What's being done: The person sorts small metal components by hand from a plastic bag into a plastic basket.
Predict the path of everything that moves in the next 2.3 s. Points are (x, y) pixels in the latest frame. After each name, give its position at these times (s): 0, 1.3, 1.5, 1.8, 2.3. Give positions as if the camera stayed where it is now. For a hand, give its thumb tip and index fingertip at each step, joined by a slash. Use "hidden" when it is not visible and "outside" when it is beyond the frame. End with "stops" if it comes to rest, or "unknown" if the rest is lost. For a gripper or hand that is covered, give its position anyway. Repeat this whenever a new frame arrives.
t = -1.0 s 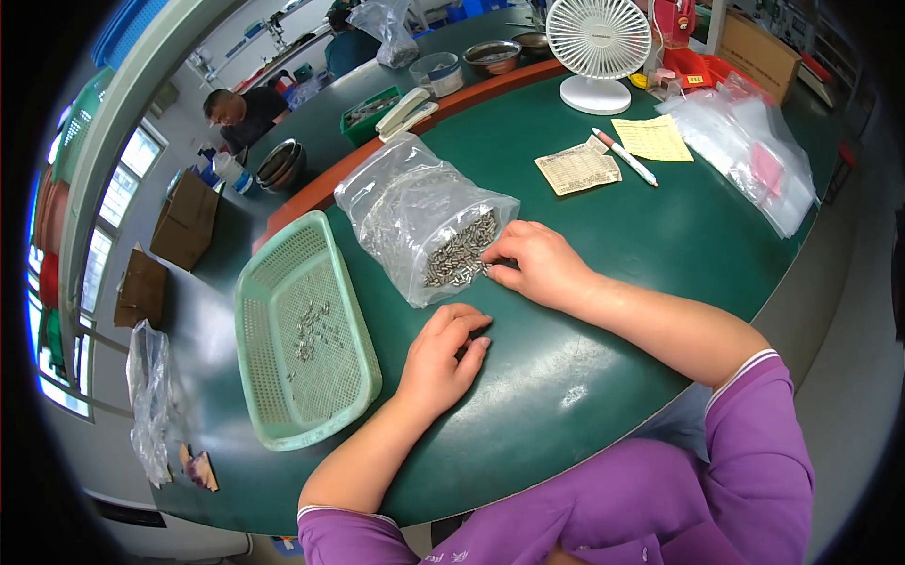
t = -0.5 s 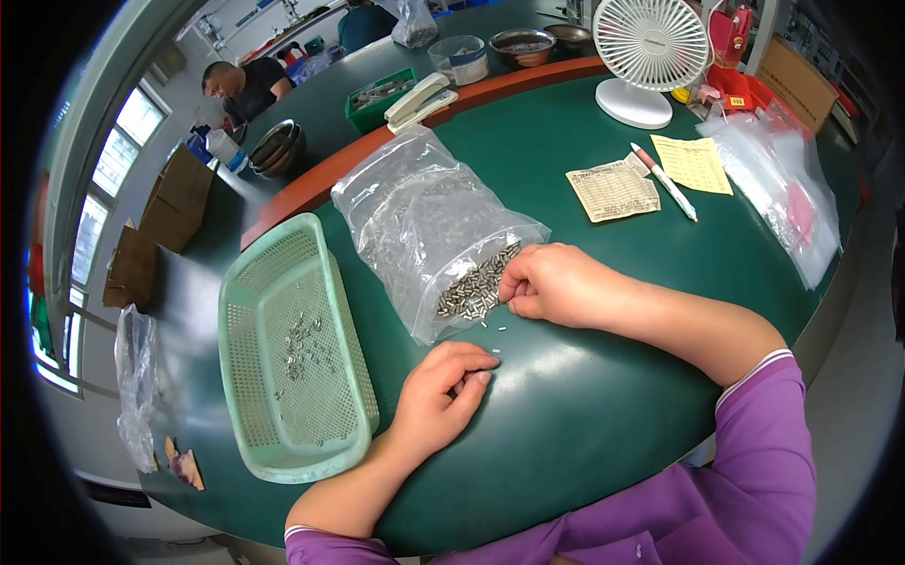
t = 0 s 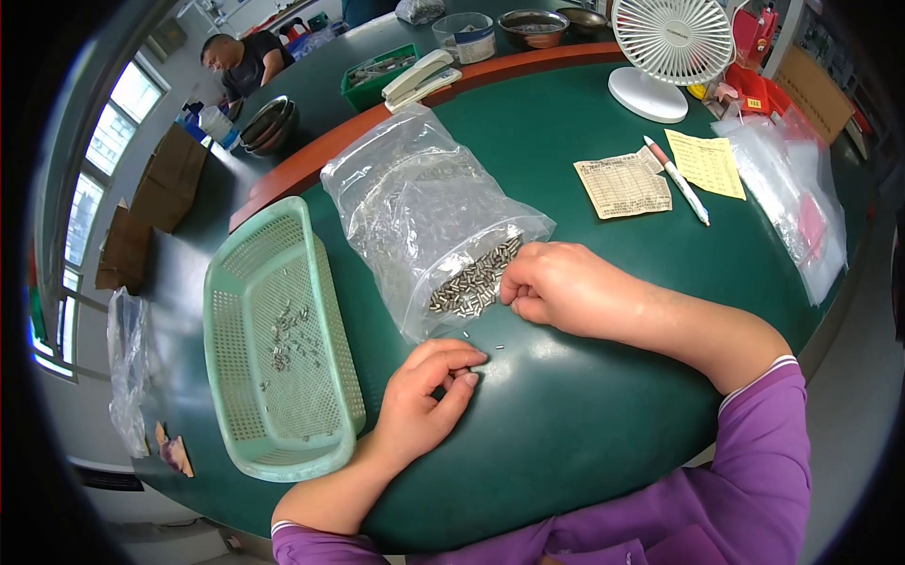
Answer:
small metal pins: (502, 301) (485, 340) (487, 364) (488, 363) (481, 359)
left hand: (470, 377)/(479, 359) (475, 352)/(482, 329) (486, 363)/(495, 347) (486, 367)/(496, 350) (475, 363)/(476, 347)
right hand: (524, 303)/(515, 294) (497, 337)/(491, 327) (492, 359)/(485, 352) (499, 363)/(482, 354) (492, 363)/(463, 352)

